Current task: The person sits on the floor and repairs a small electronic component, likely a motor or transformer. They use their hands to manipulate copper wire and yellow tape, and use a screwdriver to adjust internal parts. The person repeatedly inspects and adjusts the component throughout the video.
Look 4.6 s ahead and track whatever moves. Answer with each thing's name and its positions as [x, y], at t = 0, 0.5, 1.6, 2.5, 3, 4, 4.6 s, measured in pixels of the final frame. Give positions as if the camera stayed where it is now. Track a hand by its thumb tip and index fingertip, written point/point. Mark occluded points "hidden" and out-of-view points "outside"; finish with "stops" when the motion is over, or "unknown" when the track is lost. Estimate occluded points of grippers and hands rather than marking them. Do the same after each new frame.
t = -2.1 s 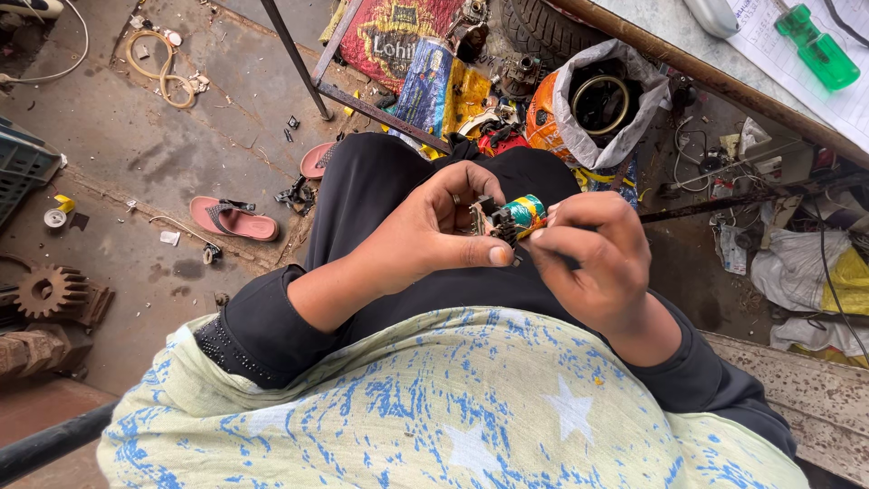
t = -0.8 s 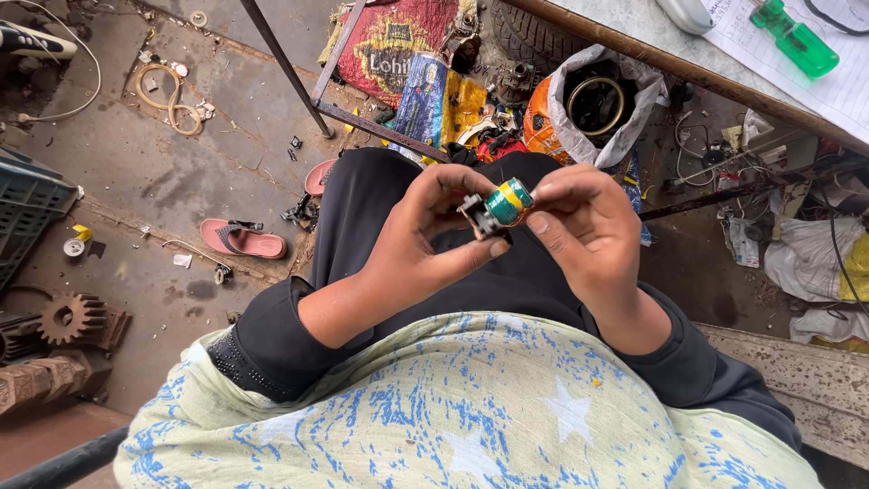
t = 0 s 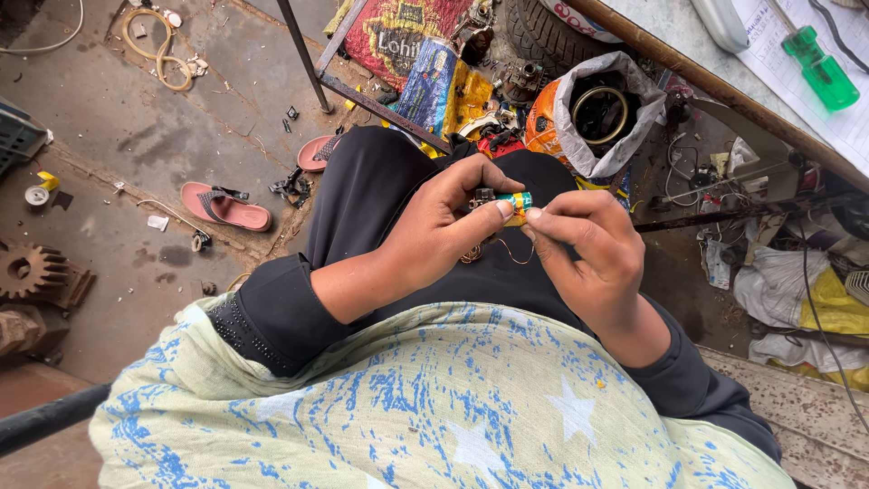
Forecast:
small transformer with green and yellow tape: [504, 206] [506, 206] [497, 208] [516, 226] [512, 192] [502, 218] [503, 204]
tangled copper wire bundle: [470, 254] hidden hidden hidden [503, 225] [462, 222] [483, 249]
left hand: [504, 207]/[513, 193] [508, 214]/[505, 191] [494, 223]/[519, 191] [514, 242]/[540, 209] [507, 207]/[520, 157] [508, 239]/[525, 198] [497, 212]/[511, 173]
right hand: [528, 225]/[537, 216] [528, 224]/[540, 215] [522, 211]/[519, 199] [532, 215]/[533, 210] [543, 207]/[541, 198] [528, 221]/[536, 213] [538, 213]/[538, 200]

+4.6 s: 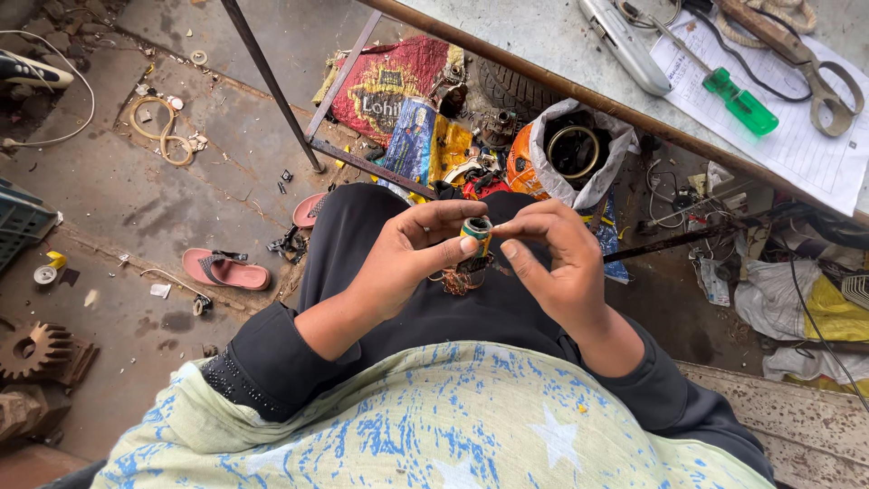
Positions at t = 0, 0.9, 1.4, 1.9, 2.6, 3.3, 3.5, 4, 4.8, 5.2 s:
tangled copper wire bundle: [460, 281] hidden hidden hidden hidden [466, 264] [460, 265] [474, 275] [465, 280] hidden
left hand: [469, 246]/[481, 208] [481, 268]/[491, 227] [485, 269]/[493, 228] [481, 262]/[481, 221] [479, 264]/[488, 227] [467, 245]/[474, 212] [475, 250]/[480, 212] [477, 251]/[491, 229] [467, 251]/[476, 221] [481, 271]/[474, 231]
right hand: [509, 243]/[507, 232] [504, 255]/[497, 234] [504, 239]/[502, 237] [499, 247]/[496, 232] [501, 250]/[505, 243] [498, 244]/[491, 230] [494, 242]/[493, 236] [503, 245]/[505, 244] [500, 260]/[503, 240] [495, 259]/[498, 243]

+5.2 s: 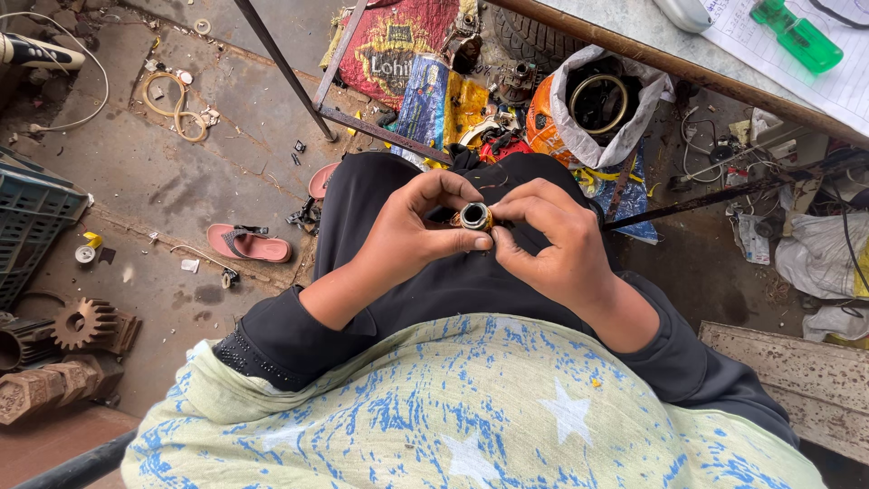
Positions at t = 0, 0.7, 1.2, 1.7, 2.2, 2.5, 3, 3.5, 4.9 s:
small transformer with green and yellow tape: [474, 217] [474, 219] [470, 208] [484, 221] [486, 221] [498, 229] [497, 232] stops
left hand: [484, 242]/[476, 200] [474, 234]/[476, 196] [474, 228]/[456, 189] [491, 245]/[473, 204] [489, 245]/[484, 211] [496, 251]/[506, 218] [480, 249]/[502, 211] [471, 237]/[496, 203] [485, 256]/[505, 204]
right hand: [497, 229]/[499, 212] [499, 224]/[496, 211] [488, 232]/[496, 211] [506, 218]/[513, 216] [508, 221]/[508, 207] [520, 216]/[521, 210] [519, 220]/[518, 209] [495, 248]/[508, 225] [509, 244]/[520, 226]

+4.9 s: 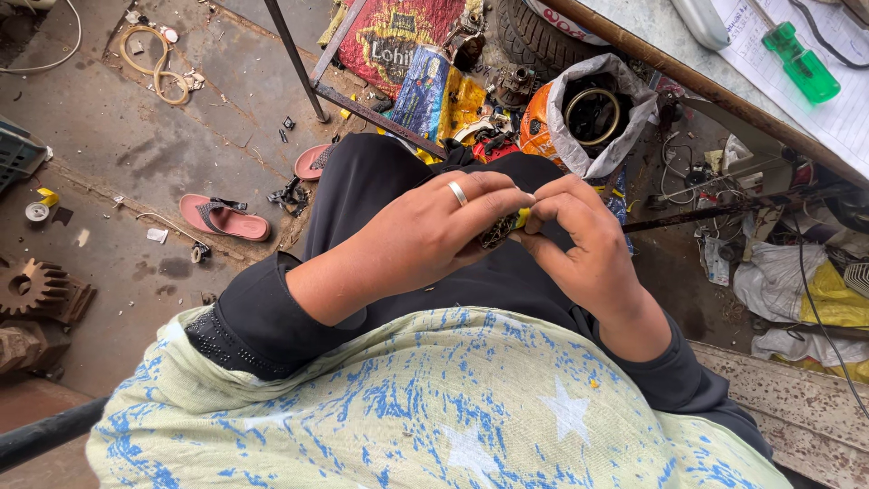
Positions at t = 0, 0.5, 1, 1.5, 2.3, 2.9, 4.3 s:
small transformer with green and yellow tape: [505, 224] [508, 221] [485, 184] [502, 45] outside outside outside
silver utility knife: [701, 20] [701, 20] [701, 20] outside outside outside outside
tangled copper wire bundle: hidden hidden [433, 250] [430, 170] [479, 103] [510, 61] [510, 45]
left hand: [498, 248]/[529, 197] [515, 261]/[525, 174] [491, 196]/[492, 146] [536, 43]/[533, 24] outside outside outside
right hand: [518, 239]/[533, 222] [515, 250]/[540, 219] [524, 211]/[551, 181] [640, 35]/outside [714, 25]/outside [639, 27]/outside outside

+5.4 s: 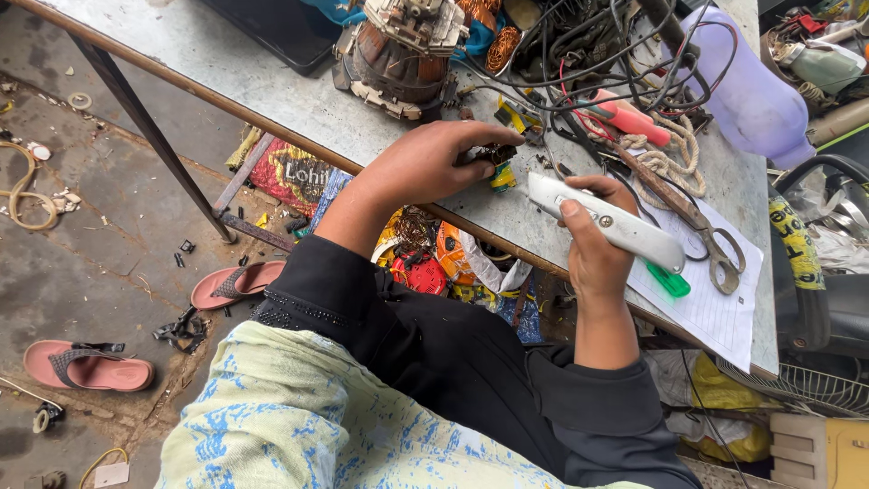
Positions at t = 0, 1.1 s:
silver utility knife: [604, 223] [579, 223]
right hand: [574, 202]/[584, 173] [529, 203]/[547, 171]

